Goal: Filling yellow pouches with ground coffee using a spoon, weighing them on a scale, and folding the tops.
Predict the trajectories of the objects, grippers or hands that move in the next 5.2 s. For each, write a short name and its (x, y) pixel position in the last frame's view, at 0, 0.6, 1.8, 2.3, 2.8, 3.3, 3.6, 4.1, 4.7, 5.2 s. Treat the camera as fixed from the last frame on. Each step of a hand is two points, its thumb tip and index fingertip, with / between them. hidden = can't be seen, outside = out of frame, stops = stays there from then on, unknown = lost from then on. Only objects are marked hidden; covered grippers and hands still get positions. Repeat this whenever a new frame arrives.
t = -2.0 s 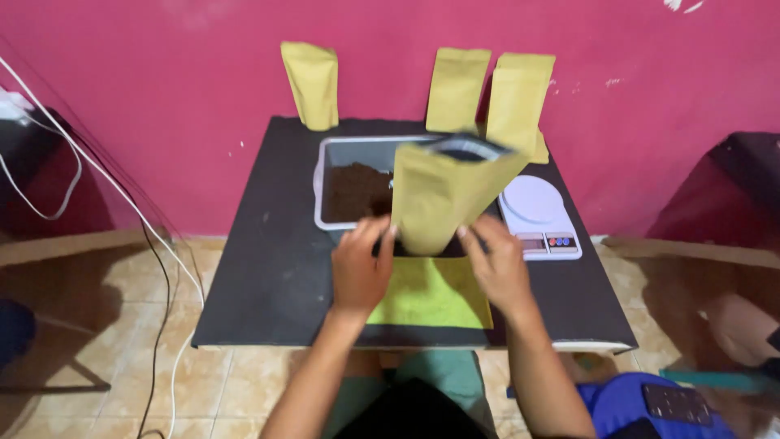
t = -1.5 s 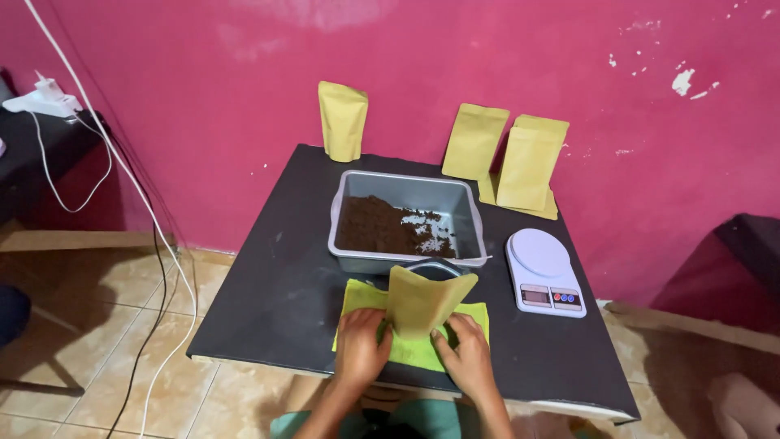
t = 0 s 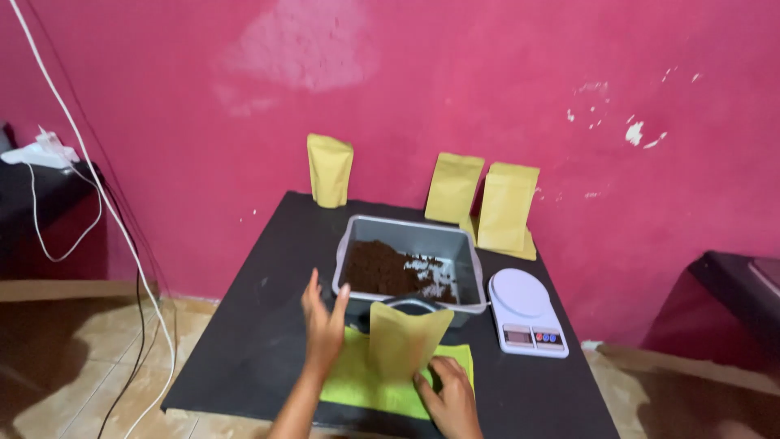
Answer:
yellow stand-up pouch: (403, 339) (444, 281) (408, 345) (404, 342) (404, 340) (404, 340) (404, 339) (403, 341) (410, 315) (418, 332)
left hand: (345, 295)/(321, 274) (391, 308)/(392, 298) (373, 374)/(373, 358) (372, 372)/(373, 357) (371, 368)/(371, 349) (369, 369)/(372, 349) (370, 368)/(374, 350) (369, 362)/(373, 352) (369, 359)/(367, 357) (366, 373)/(366, 362)
right hand: (418, 378)/(425, 362) (455, 322)/(451, 313) (422, 385)/(423, 370) (420, 383)/(421, 366) (419, 377)/(424, 365) (418, 376)/(423, 366) (419, 376)/(425, 365) (420, 372)/(421, 365) (428, 363)/(434, 345) (432, 364)/(433, 348)

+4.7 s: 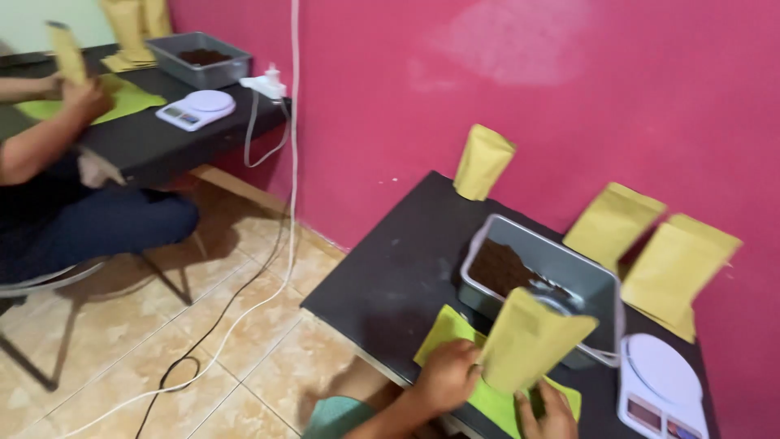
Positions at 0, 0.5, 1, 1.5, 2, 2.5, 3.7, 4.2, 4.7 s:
yellow stand-up pouch: (529, 341) (527, 363) (531, 367) (629, 327) (525, 371) (532, 362) (522, 356) (527, 355) (529, 374)
left hand: (482, 363)/(479, 361) (472, 375)/(474, 365) (480, 376)/(486, 366) (541, 331)/(548, 327) (478, 378)/(484, 370) (475, 375)/(472, 375) (468, 375)/(469, 369) (470, 376)/(471, 369) (471, 390)/(467, 388)
right hand: (527, 398)/(538, 384) (523, 403)/(529, 388) (535, 407)/(538, 401) (608, 374)/(604, 373) (532, 409)/(537, 400) (529, 410)/(541, 401) unknown

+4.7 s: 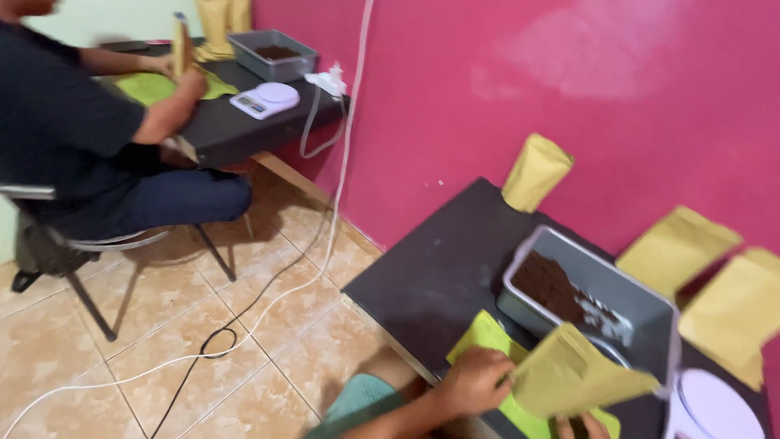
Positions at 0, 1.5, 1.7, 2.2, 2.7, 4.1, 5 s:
yellow stand-up pouch: (570, 376) (571, 366) (572, 365) (572, 371) (596, 364) (610, 368) (614, 363)
left hand: (508, 380)/(503, 378) (522, 365)/(522, 357) (523, 365)/(523, 359) (523, 372)/(523, 363) (545, 361)/(548, 357) (594, 330)/(603, 318) (609, 324)/(615, 314)
right hand: (559, 416)/(565, 404) (571, 403)/(573, 404) (572, 401)/(575, 405) (574, 408)/(574, 407) (604, 405)/(596, 405) (610, 325)/(616, 326) (641, 303)/(653, 296)

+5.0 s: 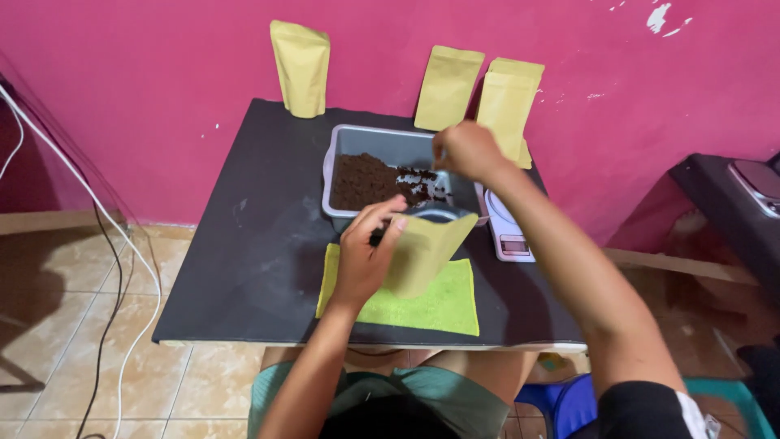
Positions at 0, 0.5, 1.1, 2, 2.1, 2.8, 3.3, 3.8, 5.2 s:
yellow stand-up pouch: (423, 251) (439, 250) (428, 254) (373, 257) (384, 252) (399, 247) (399, 252) (404, 246) (425, 204)
left hand: (404, 219)/(406, 205) (434, 247)/(435, 242) (408, 254)/(389, 211) (408, 300)/(345, 250) (404, 287)/(354, 241) (430, 279)/(358, 228) (383, 217)/(382, 212) (394, 222)/(384, 218) (391, 245)/(391, 235)
right hand: (436, 169)/(441, 157) (430, 170)/(436, 164) (447, 157)/(456, 157) (448, 192)/(457, 176) (441, 179)/(451, 177) (397, 218)/(402, 217) (401, 216)/(410, 217) (463, 200)/(451, 182) (453, 238)/(449, 234)

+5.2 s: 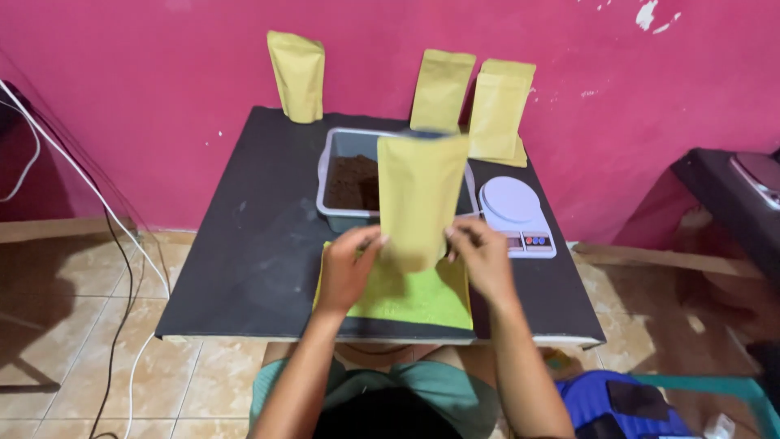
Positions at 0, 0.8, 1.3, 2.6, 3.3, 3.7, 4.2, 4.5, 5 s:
yellow stand-up pouch: (419, 200) (405, 257) (406, 254) (404, 251) (405, 231) (410, 230) stops
left hand: (387, 240)/(386, 231) (369, 279)/(369, 273) (376, 280)/(372, 269) (367, 275)/(368, 266) (370, 274)/(370, 267) (375, 281)/(380, 269) (380, 288)/(387, 264) (376, 287)/(382, 263) (375, 267)/(375, 257)
right hand: (448, 232)/(445, 229) (426, 286)/(425, 287) (428, 282)/(425, 273) (427, 282)/(423, 275) (426, 280)/(423, 268) (429, 277)/(431, 258) stops

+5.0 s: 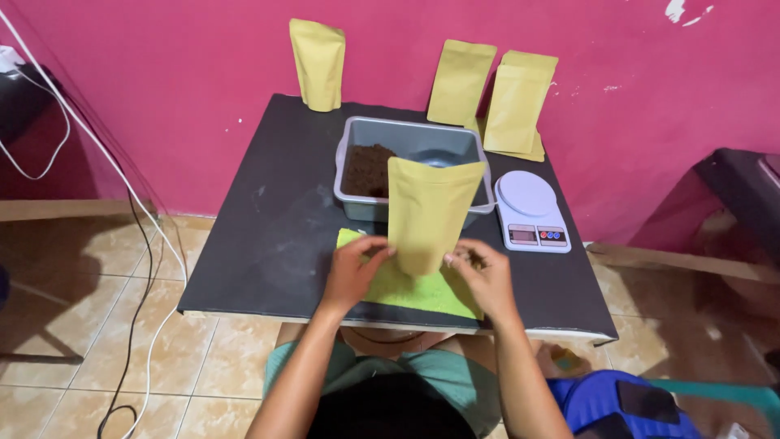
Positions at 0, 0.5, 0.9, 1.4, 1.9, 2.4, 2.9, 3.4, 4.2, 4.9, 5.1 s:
yellow stand-up pouch: (428, 213) (419, 233) (421, 242) (423, 240) (422, 242) (423, 240) (425, 239) (425, 236) (423, 247) stops
left hand: (392, 253)/(392, 244) (381, 258)/(384, 252) (383, 265)/(386, 258) (389, 272)/(383, 252) (402, 284)/(384, 262) (401, 286)/(385, 260) (386, 264)/(388, 257) (384, 260)/(386, 255) (384, 278)/(385, 268) stops
right hand: (446, 262)/(451, 247) (442, 265)/(442, 264) (439, 275)/(440, 272) (435, 277)/(439, 265) (423, 279)/(440, 267) (422, 283)/(439, 268) (444, 264)/(445, 259) (447, 262)/(446, 261) (441, 279)/(442, 276) stops

